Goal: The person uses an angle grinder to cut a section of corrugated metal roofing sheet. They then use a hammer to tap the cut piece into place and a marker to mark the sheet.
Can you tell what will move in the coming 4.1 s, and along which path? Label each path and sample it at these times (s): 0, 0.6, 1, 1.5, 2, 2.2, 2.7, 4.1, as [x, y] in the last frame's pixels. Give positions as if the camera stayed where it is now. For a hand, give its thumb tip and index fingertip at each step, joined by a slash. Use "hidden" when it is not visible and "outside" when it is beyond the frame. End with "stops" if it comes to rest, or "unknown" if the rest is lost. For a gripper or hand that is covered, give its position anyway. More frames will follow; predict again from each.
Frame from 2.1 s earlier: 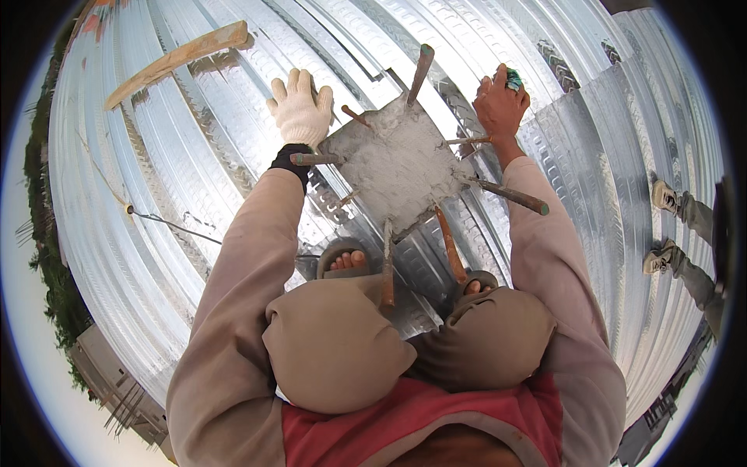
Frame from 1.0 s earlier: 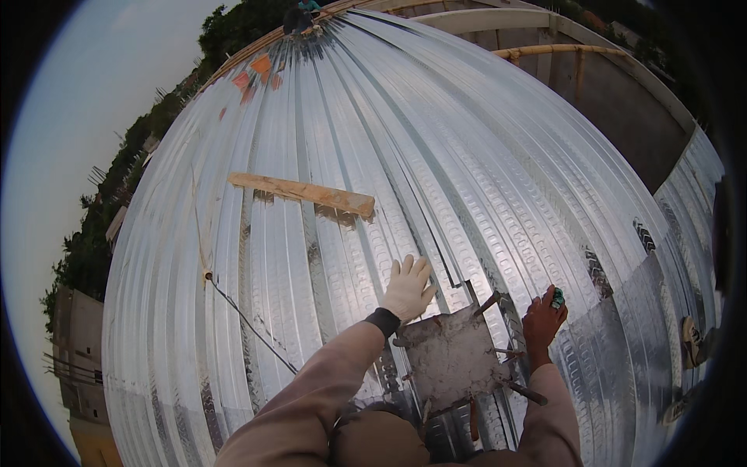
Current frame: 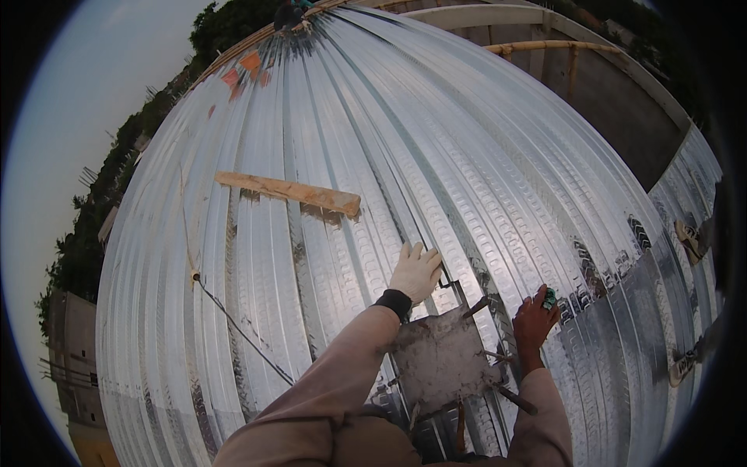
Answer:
shiny corrugated metal sheet with a notch: [461, 172] [461, 172] [461, 172] [495, 216] [502, 236] [496, 239] [492, 236] [495, 219]
left hand: [439, 271]/[439, 256] [440, 271]/[439, 262] [438, 271]/[436, 264] [433, 261]/[435, 250] [436, 267]/[436, 259] [435, 268]/[433, 263] [436, 270]/[434, 264] [438, 262]/[442, 230]
right hand: [528, 302]/[545, 287] [529, 301]/[546, 283] [527, 300]/[545, 283] [561, 304]/[574, 295] [562, 303]/[573, 295] [552, 292]/[562, 281] [517, 282]/[532, 268] [520, 290]/[536, 271]

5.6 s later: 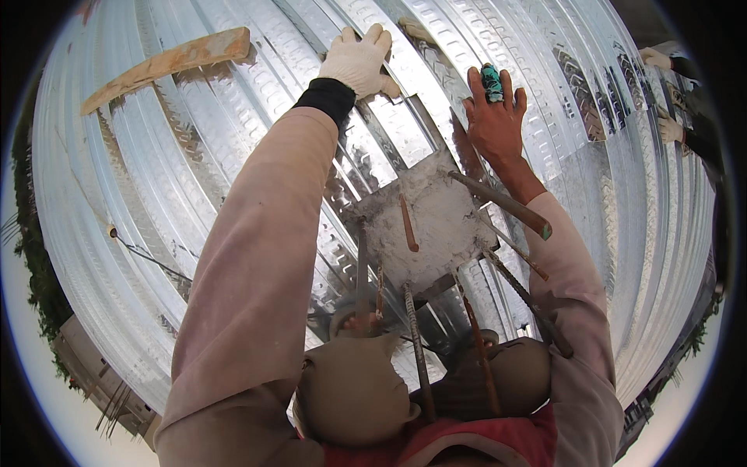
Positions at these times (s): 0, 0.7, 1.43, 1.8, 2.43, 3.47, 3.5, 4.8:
shiny corrugated metal sheet with a notch: [455, 35] [467, 37] outside outside outside [451, 20] [447, 25] [462, 71]
left hand: [391, 86]/[382, 39] [396, 140]/[387, 101] [383, 86]/[372, 40] [384, 89]/[373, 49] [393, 91]/[378, 51] [390, 90]/[378, 53] [390, 90]/[378, 54] [394, 82]/[387, 46]
right hand: [466, 108]/[471, 71] [459, 102]/[468, 69] [574, 98]/[587, 93] [568, 152]/[567, 158] [577, 151]/[572, 156] [519, 139]/[537, 113] [509, 139]/[525, 111] [473, 126]/[483, 94]

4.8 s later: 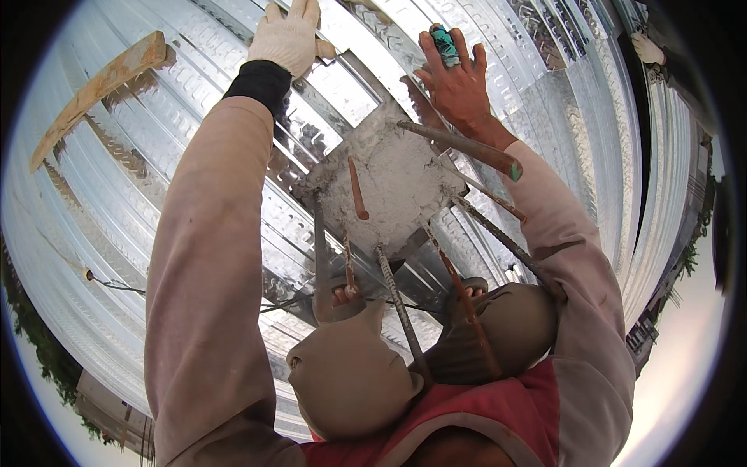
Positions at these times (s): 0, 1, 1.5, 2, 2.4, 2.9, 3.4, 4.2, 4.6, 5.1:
shiny corrugated metal sheet with a notch: [397, 18] outside outside outside outside outside outside outside outside outside
left hand: [325, 43]/[312, 8] [307, 56]/[301, 7] [323, 50]/[305, 8] [324, 47]/[308, 2] [321, 53]/[307, 4] [320, 55]/[307, 2] [320, 46]/[294, 7] [339, 0]/outside [332, 2]/outside [338, 0]/outside
right hand: [418, 71]/[423, 36] [524, 19]/[541, 11] [509, 18]/outside [435, 60]/[450, 22] [407, 66]/[414, 36] [409, 67]/[414, 31] [406, 58]/[409, 20] [406, 67]/[411, 31] [493, 11]/outside [529, 9]/outside

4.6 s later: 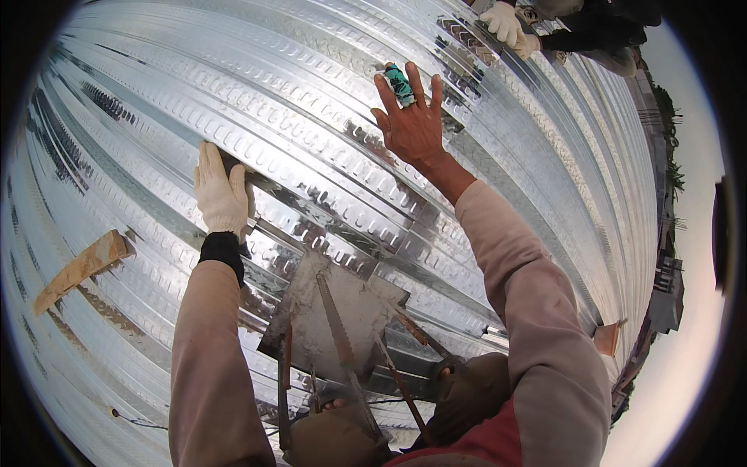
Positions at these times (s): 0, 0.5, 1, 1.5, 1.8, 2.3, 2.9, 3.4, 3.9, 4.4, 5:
shiny corrugated metal sheet with a notch: [268, 93] [263, 111] [259, 117] [258, 83] [240, 100] outside stops
left hand: [237, 166]/[211, 143] [241, 165]/[212, 143] [242, 164]/[213, 143] [239, 164]/[213, 144] [226, 165]/[206, 146] [259, 341]/[238, 304] outside outside/[452, 464] [484, 449]/[456, 444] [554, 401]/[524, 401] [606, 330]/[581, 335]
right hand: [374, 114]/[378, 80] [415, 81]/[419, 54] [322, 178]/[330, 128] [316, 188]/[314, 156] [315, 184]/[311, 154] [401, 208]/[395, 190] outside/[498, 464] [553, 403]/[549, 400] [583, 337]/[572, 334] [608, 278]/[597, 276] [614, 178]/[606, 184]

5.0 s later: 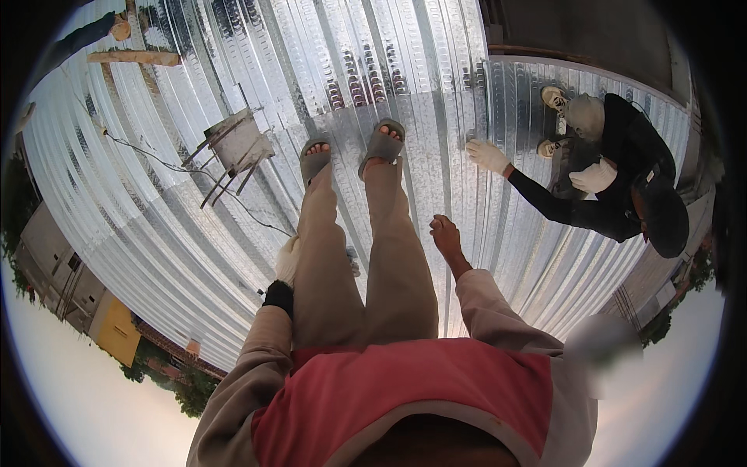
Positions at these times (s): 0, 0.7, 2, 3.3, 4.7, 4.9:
left hand: [299, 239]/[300, 236] [311, 218]/[314, 216] [306, 199]/[311, 200] [382, 105]/[395, 100] [278, 34]/[293, 36] [248, 58]/[263, 65]
right hand: [432, 221]/[430, 220] [431, 195]/[429, 196] [403, 75]/[411, 78] [202, 1]/outside [160, 50]/[162, 52] [193, 68]/[194, 72]

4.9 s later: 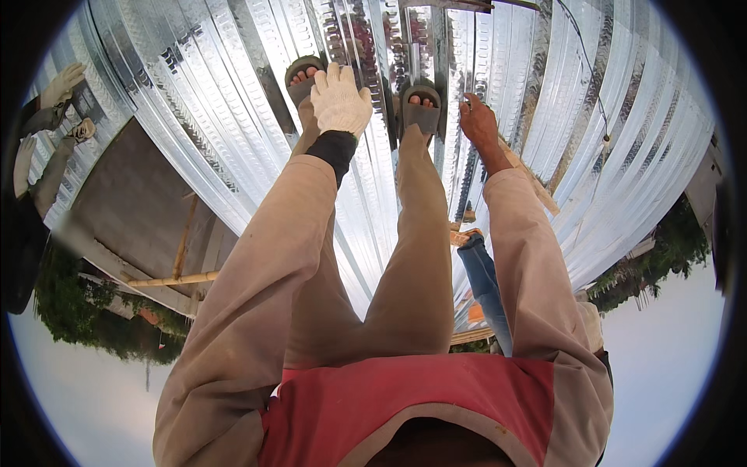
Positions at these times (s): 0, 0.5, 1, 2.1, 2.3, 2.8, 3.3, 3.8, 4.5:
shiny corrugated metal sheet with a notch: [333, 198] [333, 198] [343, 190] [347, 199] [346, 200] [351, 200] [351, 196] [302, 184] [302, 184]
left hand: [364, 89]/[346, 71] [381, 57]/[349, 32] [370, 53]/[320, 34] [375, 50]/[311, 33] [377, 50]/[312, 32] [376, 52]/[314, 33] [372, 55]/[312, 31] [277, 119]/[254, 109] [179, 33]/[176, 34]
right hand: [457, 104]/[463, 96] [432, 75]/[439, 61] [446, 60]/[487, 47] [445, 69]/[489, 51] [445, 69]/[490, 51] [446, 71]/[491, 54] [446, 71]/[486, 50] [472, 110]/[481, 102] [410, 183]/[416, 184]

